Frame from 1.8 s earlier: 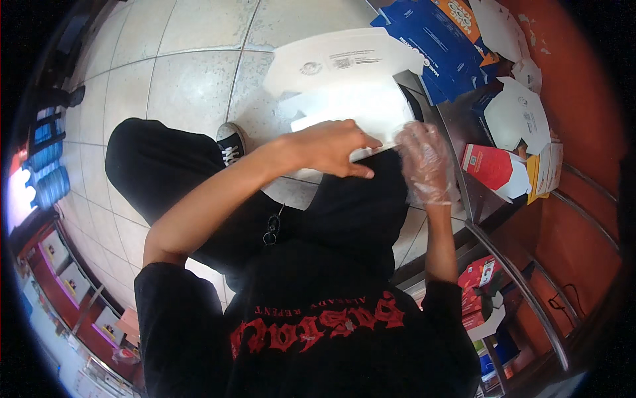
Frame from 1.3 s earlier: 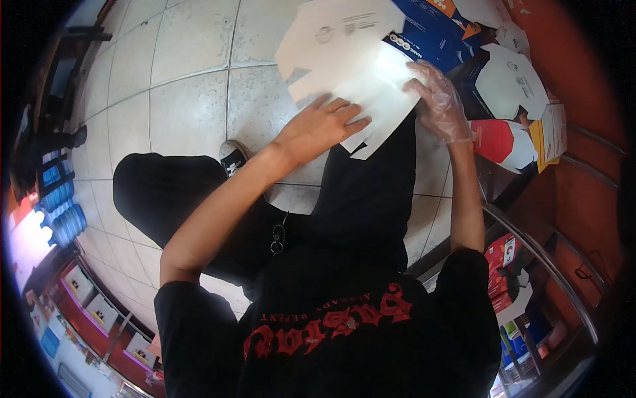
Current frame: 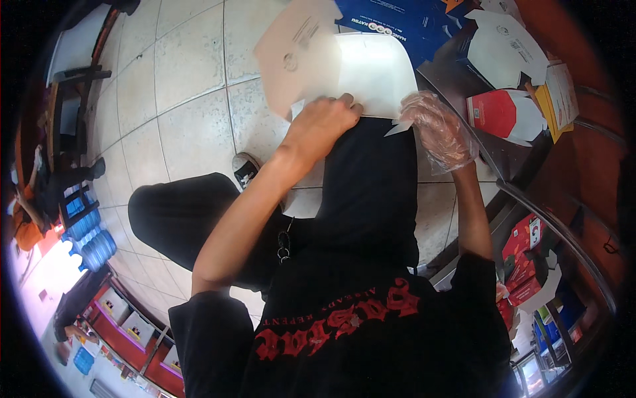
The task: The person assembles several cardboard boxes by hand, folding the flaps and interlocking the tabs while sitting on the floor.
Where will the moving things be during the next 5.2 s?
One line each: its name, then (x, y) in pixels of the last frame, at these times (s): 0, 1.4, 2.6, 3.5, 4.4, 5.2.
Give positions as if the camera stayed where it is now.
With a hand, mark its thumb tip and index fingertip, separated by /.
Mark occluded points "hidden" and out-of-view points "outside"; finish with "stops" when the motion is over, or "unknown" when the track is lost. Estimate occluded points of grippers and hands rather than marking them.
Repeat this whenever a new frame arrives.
blue and white cardboard food box: (346, 68) (356, 61) (337, 53) (347, 62) (335, 56) (325, 52)
left hand: (332, 118)/(351, 112) (381, 94)/(381, 92) (378, 85)/(380, 79) (329, 135)/(331, 119) (341, 119)/(334, 115) (327, 101)/(320, 99)
right hand: (419, 122)/(406, 117) (409, 99)/(411, 91) (392, 87)/(388, 77) (379, 104)/(378, 93) (358, 95)/(363, 77) (368, 93)/(367, 90)

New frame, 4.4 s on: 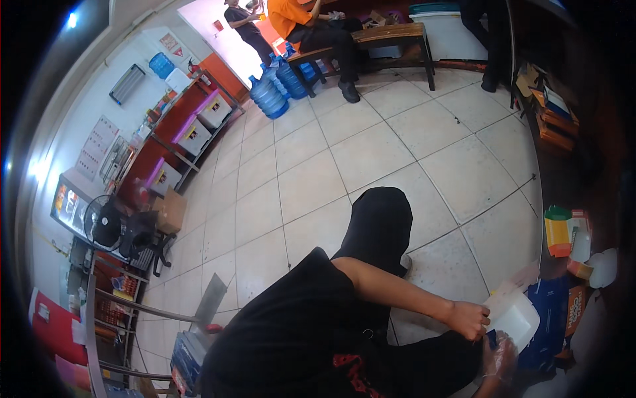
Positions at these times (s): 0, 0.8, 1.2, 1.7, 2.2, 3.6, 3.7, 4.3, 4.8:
blue and white cardboard food box: (512, 313) (514, 308) (518, 310) (522, 312) (518, 312) hidden hidden (553, 392) (555, 392)
left hand: (471, 337)/(472, 331) (482, 323)/(482, 318) (491, 325)/(493, 320) (485, 327)/(487, 327) (477, 333)/(494, 329) (520, 317)/(533, 293) (517, 309)/(514, 289) (531, 295)/(525, 283) (525, 307)/(525, 304)

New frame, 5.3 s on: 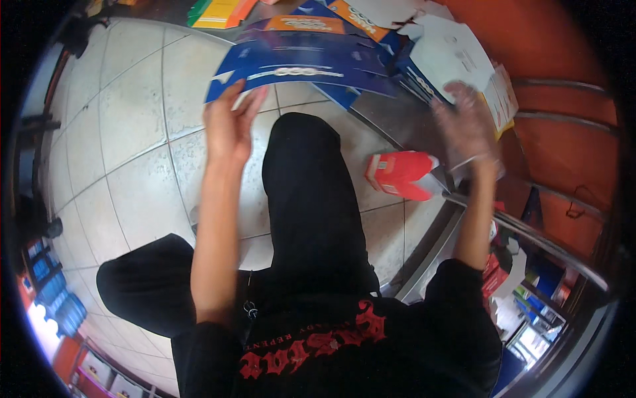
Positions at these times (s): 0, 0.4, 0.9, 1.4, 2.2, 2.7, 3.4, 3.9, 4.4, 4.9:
blue and white cardboard food box: (300, 52) (258, 63) (142, 97) (124, 148) (137, 132) (93, 109) (118, 167) (129, 130) (124, 111) (83, 111)
small red and white carton: (400, 175) (373, 213) (378, 207) (488, 144) (480, 146) stops
left hand: (239, 85)/(242, 79) (129, 101)/(142, 83) (76, 161)/(83, 150) (75, 147)/(79, 134) (62, 144)/(67, 132) (41, 149)/(57, 121) (110, 140)/(119, 122) (87, 133)/(95, 120) (151, 134)/(157, 108) (102, 120)/(106, 113)
right hand: (441, 104)/(453, 90) (390, 213)/(409, 205) (374, 229)/(396, 199) (462, 135)/(467, 128) (434, 182)/(434, 181) (248, 55)/(267, 34) (280, 135)/(275, 81) (273, 59)/(278, 54) (183, 95)/(197, 87) (173, 117)/(181, 111)

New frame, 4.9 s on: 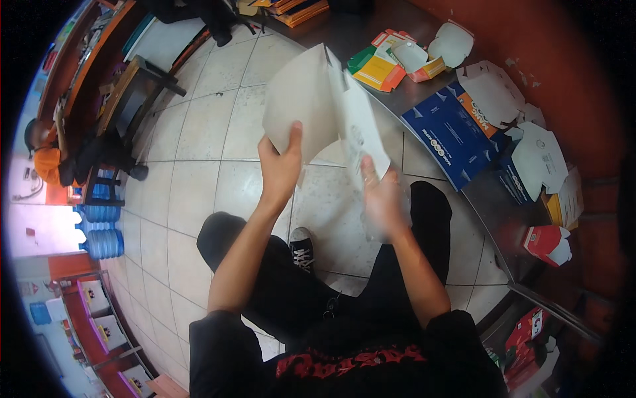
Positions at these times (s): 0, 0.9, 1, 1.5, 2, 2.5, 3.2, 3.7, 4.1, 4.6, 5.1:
blue and white cardboard food box: (333, 114) (426, 181) (427, 186) (425, 202) (434, 194) (440, 199) (442, 206) (447, 208) (437, 199) (446, 193) (437, 188)
left hand: (300, 124)/(293, 118) (380, 183)/(384, 163) (384, 195)/(392, 174) (392, 192)/(392, 187) (365, 216)/(402, 212) (400, 222)/(397, 211) (399, 220)/(405, 212) (404, 228)/(407, 220) (407, 229)/(411, 225) (424, 234)/(425, 230) (430, 233)/(429, 232)
right hand: (364, 157)/(360, 153) (504, 188)/(512, 180) (479, 209)/(488, 199) (425, 244)/(413, 232) (416, 219)/(420, 207) (430, 220)/(431, 223) (421, 224)/(420, 221) (418, 224)/(419, 221) (460, 250)/(451, 229) (459, 240)/(450, 232) (456, 235)/(449, 225)

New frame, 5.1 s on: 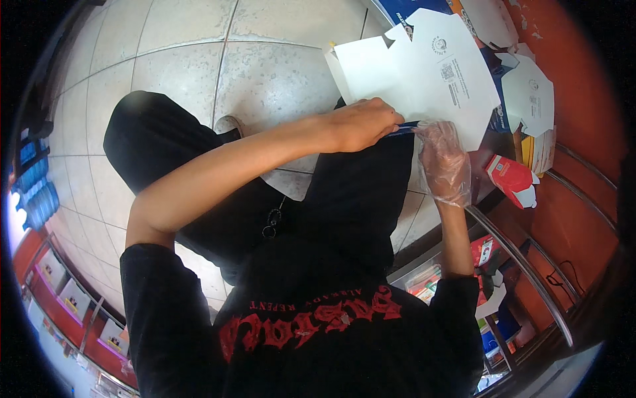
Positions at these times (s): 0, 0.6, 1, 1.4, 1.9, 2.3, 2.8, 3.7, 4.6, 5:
blue and white cardboard food box: (412, 80) (385, 61) (383, 61) (361, 53) (371, 81) (365, 64) (366, 61) (352, 48) (367, 55) (363, 53)
left hand: (397, 131)/(395, 129) (394, 120)/(389, 117) (383, 135)/(388, 123) (347, 118)/(360, 111) (343, 130)/(378, 121) (349, 125)/(383, 107) (372, 112)/(383, 104) (377, 90)/(380, 80) (399, 100)/(400, 94) (400, 96)/(402, 91)
right hand: (427, 140)/(421, 127) (418, 122)/(407, 103) (401, 124)/(402, 110) (414, 136)/(404, 111) (436, 117)/(424, 100) (421, 145)/(413, 136) (424, 150)/(414, 136) (419, 98)/(414, 92) (423, 106)/(430, 107) (422, 105)/(418, 102)

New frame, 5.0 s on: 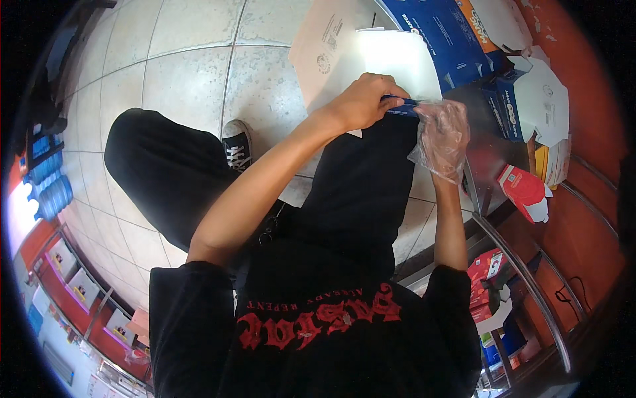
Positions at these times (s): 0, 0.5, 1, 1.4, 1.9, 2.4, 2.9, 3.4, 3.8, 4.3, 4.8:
blue and white cardboard food box: (366, 58) (354, 60) (362, 49) (371, 50) (376, 50) (382, 49) (432, 74) (576, 148) (563, 108) (535, 98) (530, 102)
left hand: (404, 103)/(407, 97) (400, 98)/(404, 92) (350, 119)/(375, 93) (356, 95)/(352, 89) (358, 93)/(363, 96) (363, 126)/(372, 96) (348, 123)/(389, 114) (360, 101)/(399, 94) (359, 122)/(398, 118) (353, 129)/(390, 121) (351, 134)/(386, 130)
right hand: (427, 113)/(423, 109) (416, 104)/(407, 94) (415, 109)/(400, 95) (400, 98)/(399, 96) (394, 108)/(391, 99) (382, 111)/(384, 103) (404, 145)/(401, 138) (557, 143)/(561, 146) (550, 100)/(548, 101) (496, 129)/(508, 116) (501, 121)/(509, 122)

